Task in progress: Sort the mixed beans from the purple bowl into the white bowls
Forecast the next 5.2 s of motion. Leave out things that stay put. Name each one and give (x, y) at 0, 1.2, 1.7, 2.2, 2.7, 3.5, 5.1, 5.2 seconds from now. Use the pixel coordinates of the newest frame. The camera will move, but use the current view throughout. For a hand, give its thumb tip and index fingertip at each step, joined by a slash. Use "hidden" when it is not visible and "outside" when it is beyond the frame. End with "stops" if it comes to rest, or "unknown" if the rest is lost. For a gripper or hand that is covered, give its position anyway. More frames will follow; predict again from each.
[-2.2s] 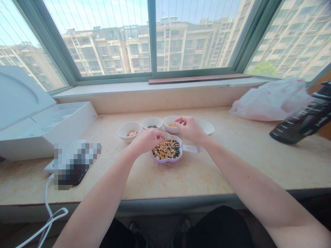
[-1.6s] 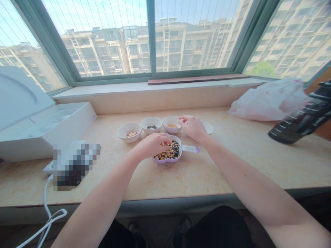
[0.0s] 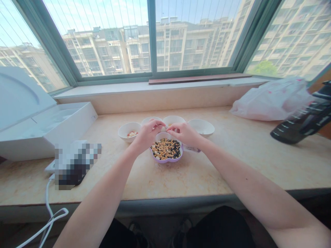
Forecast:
small black bean: (163, 125) (165, 127) (143, 112) (145, 115) (157, 121) (159, 123) hidden hidden
left hand: (161, 126)/(165, 128) (167, 130)/(167, 127) (144, 109)/(146, 115) (146, 112)/(145, 122) (161, 124)/(157, 125) (159, 125)/(160, 126) (160, 136)/(161, 139) (160, 137)/(161, 139)

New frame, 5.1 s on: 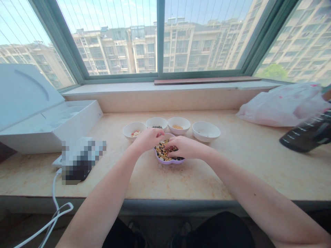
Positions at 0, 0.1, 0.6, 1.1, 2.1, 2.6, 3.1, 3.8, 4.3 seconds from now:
small yellow bean: hidden hidden hidden (167, 150) (175, 126) (173, 130) (178, 124) stops

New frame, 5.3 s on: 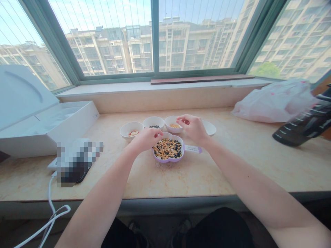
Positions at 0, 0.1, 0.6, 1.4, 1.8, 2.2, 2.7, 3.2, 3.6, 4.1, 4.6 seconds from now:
small yellow bean: hidden hidden hidden (168, 150) (163, 131) (149, 118) (148, 114) (162, 123) (164, 125) (168, 131) (172, 121)
left hand: (161, 137)/(163, 139) (161, 138)/(163, 139) (164, 146)/(168, 148) (166, 149)/(165, 154) (164, 133)/(163, 137) (150, 118)/(147, 125) (147, 114)/(147, 118) (161, 125)/(162, 126) (163, 127)/(164, 127) (165, 132)/(168, 134) (162, 130)/(166, 130)
right hand: (177, 121)/(176, 122) (179, 121)/(176, 121) (178, 125)/(174, 124) (174, 127)/(172, 127) (174, 127)/(171, 128) (173, 128)/(171, 128) (171, 128)/(169, 130) (170, 129)/(169, 131) (169, 129)/(168, 132) (166, 132)/(168, 140) (171, 122)/(170, 123)

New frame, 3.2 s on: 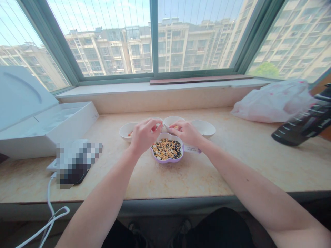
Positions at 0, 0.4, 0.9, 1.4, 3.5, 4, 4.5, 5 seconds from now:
small yellow bean: (162, 124) (164, 126) (167, 132) (171, 122) hidden hidden hidden hidden
small yellow bean: hidden hidden hidden hidden (170, 153) (167, 133) (147, 115) (142, 112)
left hand: (161, 126)/(161, 126) (163, 128)/(163, 128) (165, 133)/(168, 134) (162, 131)/(165, 130) (168, 153)/(167, 157) (167, 133)/(165, 141) (149, 113)/(150, 119) (145, 110)/(146, 118)
right hand: (170, 129)/(169, 131) (169, 130)/(167, 133) (165, 133)/(168, 141) (171, 123)/(169, 124) (175, 126)/(174, 126) (174, 126)/(172, 127) (169, 131)/(167, 133) (168, 134)/(166, 137)

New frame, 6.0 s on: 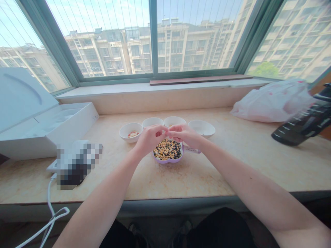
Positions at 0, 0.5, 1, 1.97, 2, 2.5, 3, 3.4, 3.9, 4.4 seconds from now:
small yellow bean: (168, 132) (179, 121) hidden hidden hidden hidden hidden hidden hidden hidden
small bean: hidden hidden hidden (171, 147) (171, 147) (167, 145) (154, 122) (148, 120) (153, 115) (159, 124)
left hand: (168, 134)/(169, 135) (168, 143)/(170, 145) (169, 152)/(172, 153) (171, 149)/(170, 152) (171, 149)/(170, 152) (165, 147)/(165, 149) (156, 123)/(150, 126) (149, 119)/(145, 121) (151, 116)/(151, 112) (161, 127)/(160, 126)
right hand: (166, 134)/(167, 139) (178, 122)/(177, 123) (177, 124)/(175, 123) (173, 127)/(172, 126) (173, 127)/(172, 126) (173, 127)/(171, 127) (172, 127)/(171, 128) (168, 132)/(165, 133) stops

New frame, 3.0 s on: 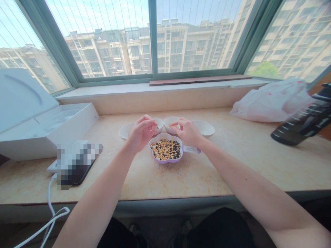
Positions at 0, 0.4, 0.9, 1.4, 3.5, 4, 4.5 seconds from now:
small bean: (154, 122) (148, 120) (153, 115) (159, 124) hidden hidden hidden
left hand: (156, 123)/(150, 126) (149, 119)/(145, 121) (151, 116)/(151, 112) (161, 127)/(160, 126) (150, 130)/(152, 131) stops
right hand: (172, 127)/(171, 128) (168, 132)/(165, 133) stops

